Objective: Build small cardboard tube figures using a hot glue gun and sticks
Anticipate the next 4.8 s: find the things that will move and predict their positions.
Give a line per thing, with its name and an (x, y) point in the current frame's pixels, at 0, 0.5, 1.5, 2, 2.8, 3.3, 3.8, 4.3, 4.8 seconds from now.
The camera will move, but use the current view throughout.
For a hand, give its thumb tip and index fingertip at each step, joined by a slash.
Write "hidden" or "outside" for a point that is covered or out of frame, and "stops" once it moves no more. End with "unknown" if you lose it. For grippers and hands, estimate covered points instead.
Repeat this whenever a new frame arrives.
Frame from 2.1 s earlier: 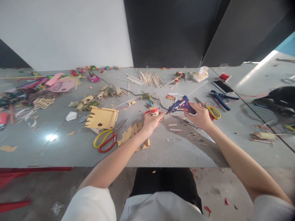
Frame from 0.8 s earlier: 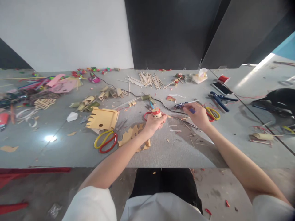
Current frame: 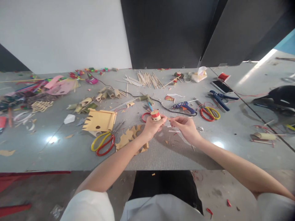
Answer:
cardboard tube figure with red band: (156, 116) (156, 116) (162, 118) stops
left hand: (168, 118)/(166, 119) (169, 118)/(166, 119) (173, 128)/(169, 120) (175, 130)/(168, 125) (173, 130)/(167, 125) (172, 123)/(168, 121) (173, 120)/(168, 121) (172, 119)/(167, 122) (170, 118)/(166, 120)
right hand: (171, 121)/(170, 122) (170, 121)/(170, 123) (174, 118)/(174, 120) (175, 121)/(173, 122) (173, 125)/(169, 124) (173, 126)/(168, 125) stops

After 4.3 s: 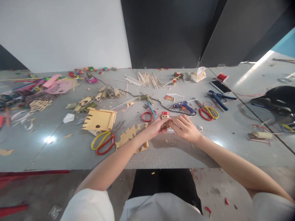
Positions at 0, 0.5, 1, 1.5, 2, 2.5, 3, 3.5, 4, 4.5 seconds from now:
left hand: (172, 118)/(167, 121) (169, 117)/(166, 119) (169, 117)/(166, 120) (169, 116)/(167, 120) (170, 117)/(167, 120) (174, 122)/(169, 125) (173, 124)/(169, 123) (174, 125)/(169, 124) (174, 125)/(169, 124) (169, 119)/(167, 122)
right hand: (173, 126)/(167, 125) (172, 126)/(166, 124) (172, 126)/(166, 124) (174, 124)/(167, 121) (173, 125)/(167, 122) (174, 121)/(171, 120) (174, 122)/(171, 121) (173, 122)/(171, 123) (176, 120)/(175, 121) (174, 119)/(176, 120)

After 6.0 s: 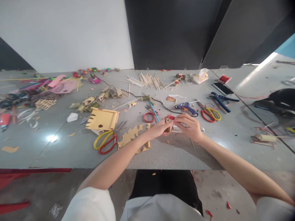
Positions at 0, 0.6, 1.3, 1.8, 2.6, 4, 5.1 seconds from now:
cardboard tube figure with red band: (169, 123) (169, 124) (169, 124) (169, 122) (160, 114) (161, 117) (163, 130)
left hand: (175, 120)/(171, 128) (176, 121)/(172, 126) (175, 121)/(170, 128) (175, 120)/(170, 124) (163, 108)/(162, 116) (160, 109)/(161, 121) (167, 124)/(167, 135)
right hand: (176, 123)/(173, 122) (175, 123)/(173, 123) (176, 123)/(173, 124) (176, 123)/(172, 123) (183, 120)/(178, 121) (189, 115)/(186, 113) (180, 125)/(179, 126)

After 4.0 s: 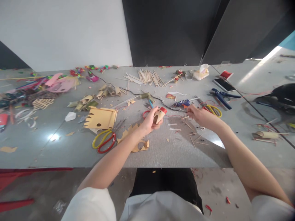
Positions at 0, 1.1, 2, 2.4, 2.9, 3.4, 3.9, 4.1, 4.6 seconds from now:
cardboard tube figure with red band: (160, 115) (162, 128) (162, 128) (163, 127) (162, 124) (165, 123) (168, 121) stops
left hand: (159, 106)/(160, 119) (166, 122)/(167, 133) (166, 122)/(165, 133) (165, 122)/(165, 133) (164, 120)/(163, 129) unknown
right hand: (189, 112)/(186, 110) (180, 123)/(178, 124) (178, 126)/(180, 129) (177, 126)/(180, 129) (176, 130)/(176, 131) (175, 125)/(171, 122) (175, 124)/(172, 123) (175, 124)/(172, 121) (174, 123)/(172, 120)

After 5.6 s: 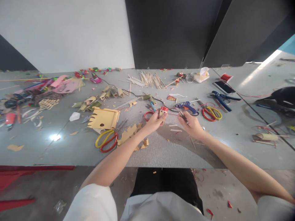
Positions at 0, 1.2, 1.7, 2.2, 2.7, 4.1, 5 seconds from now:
slim metal tweezers: (183, 115) (176, 118) stops
right hand: (178, 118)/(180, 119) (178, 121)/(172, 116) stops

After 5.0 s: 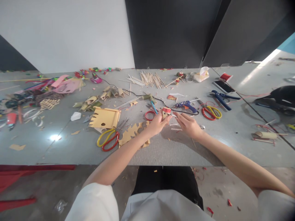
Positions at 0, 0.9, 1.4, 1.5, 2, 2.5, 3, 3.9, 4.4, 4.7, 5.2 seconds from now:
cardboard tube figure with red band: (166, 114) (170, 117) (171, 117) (171, 117) (171, 117) (165, 114) (166, 114) (169, 113) (159, 109) (157, 107) (156, 106)
slim metal tweezers: (175, 117) (181, 111) (181, 110) (181, 110) (181, 112) (195, 102) (198, 100) (185, 109) (186, 108) (189, 109) (190, 112)
left hand: (172, 116)/(168, 116) (174, 120)/(169, 118) (172, 121)/(169, 118) (172, 122)/(169, 119) (172, 122)/(169, 119) (171, 119)/(167, 116) (165, 112)/(168, 115) (174, 118)/(170, 113) (159, 106)/(166, 106) (155, 105)/(164, 105) (153, 103)/(163, 104)
right hand: (177, 121)/(172, 113) (174, 117)/(175, 119) (173, 118)/(174, 120) (173, 118)/(175, 121) (177, 119)/(177, 121) (190, 107)/(193, 111) (194, 105)/(192, 107) (179, 113)/(180, 116) (183, 110)/(183, 115) (184, 116)/(186, 117) (186, 119)/(188, 119)

